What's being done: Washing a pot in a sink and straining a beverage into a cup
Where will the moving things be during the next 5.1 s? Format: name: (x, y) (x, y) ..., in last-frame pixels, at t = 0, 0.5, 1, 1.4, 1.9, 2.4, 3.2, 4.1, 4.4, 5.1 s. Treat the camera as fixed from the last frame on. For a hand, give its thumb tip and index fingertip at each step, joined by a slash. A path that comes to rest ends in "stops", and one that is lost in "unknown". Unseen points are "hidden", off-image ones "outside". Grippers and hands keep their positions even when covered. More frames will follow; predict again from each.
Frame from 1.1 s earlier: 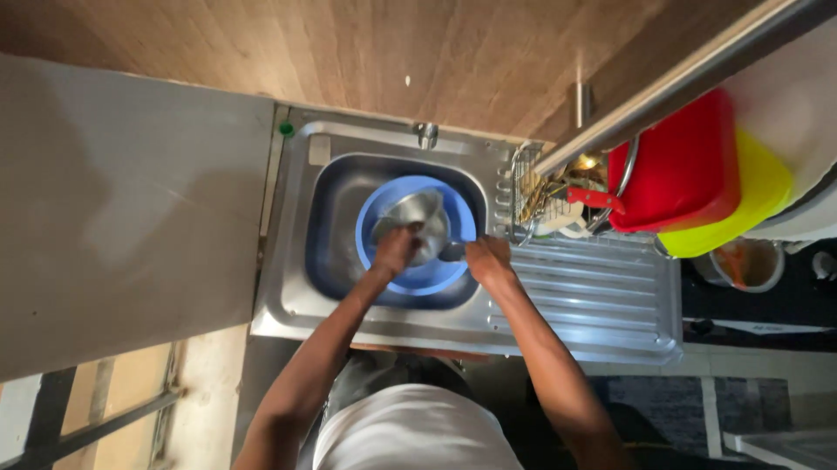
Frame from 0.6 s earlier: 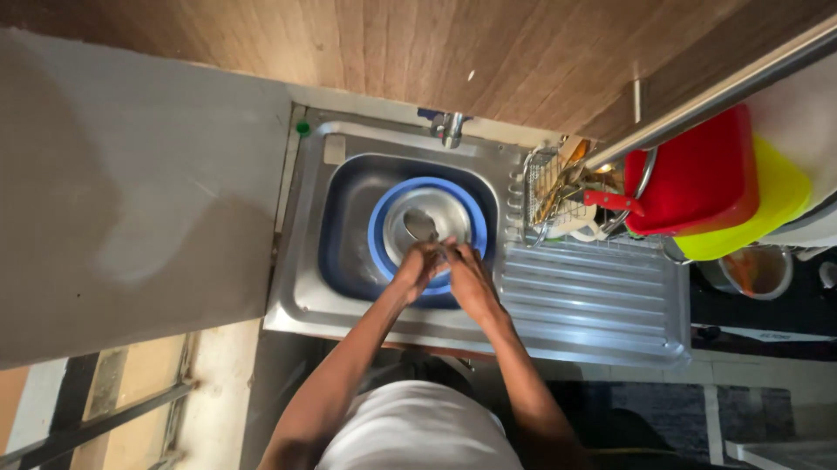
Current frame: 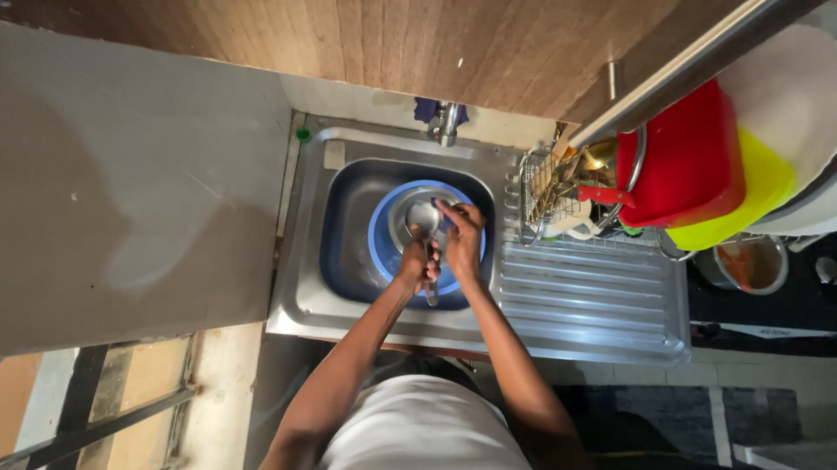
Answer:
metal serving spoon: (426, 245) (433, 252) (426, 253) (423, 250) (420, 242) (421, 231) (370, 230) hidden hidden (426, 274)
dark blue scrubbing cloth: (458, 211) (436, 233) (440, 233) (436, 234) (450, 235) (449, 216) (406, 261) (433, 228) (433, 234) (456, 254)
left hand: (412, 223)/(437, 243) (428, 236)/(445, 255) (428, 255)/(436, 265) (427, 250)/(433, 264) (421, 250)/(421, 266) (418, 241)/(415, 244) (343, 192)/(346, 193) (401, 249)/(383, 229) (405, 250)/(390, 226) (382, 214)/(392, 184)
right hand: (450, 228)/(435, 202) (436, 232)/(444, 225) (431, 220)/(446, 211) (415, 228)/(423, 229) (428, 224)/(430, 216) (437, 227)/(440, 221) (401, 263)/(400, 273) (440, 233)/(433, 205) (437, 241)/(433, 214) (455, 232)/(468, 220)

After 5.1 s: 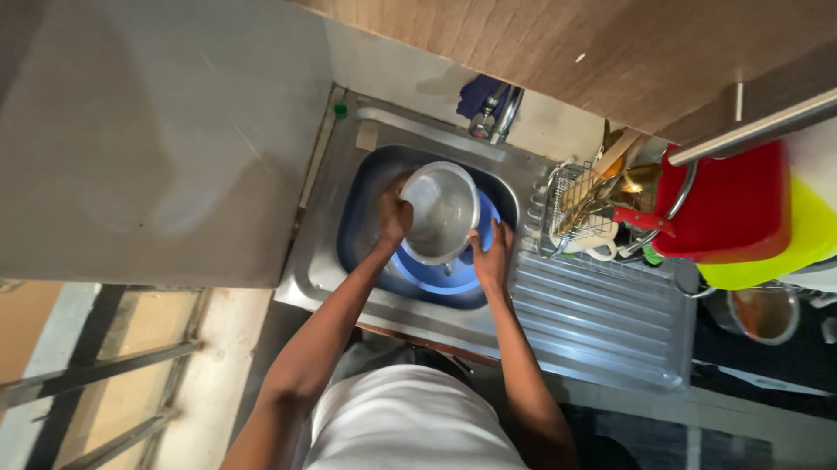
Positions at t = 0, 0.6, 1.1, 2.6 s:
left hand: (406, 201)/(421, 173) (441, 175)/(450, 158) (457, 175)/(468, 159) (400, 208)/(407, 212)
right hand: (473, 230)/(487, 220) (424, 199)/(421, 192) (420, 219)/(421, 201) (458, 232)/(462, 221)

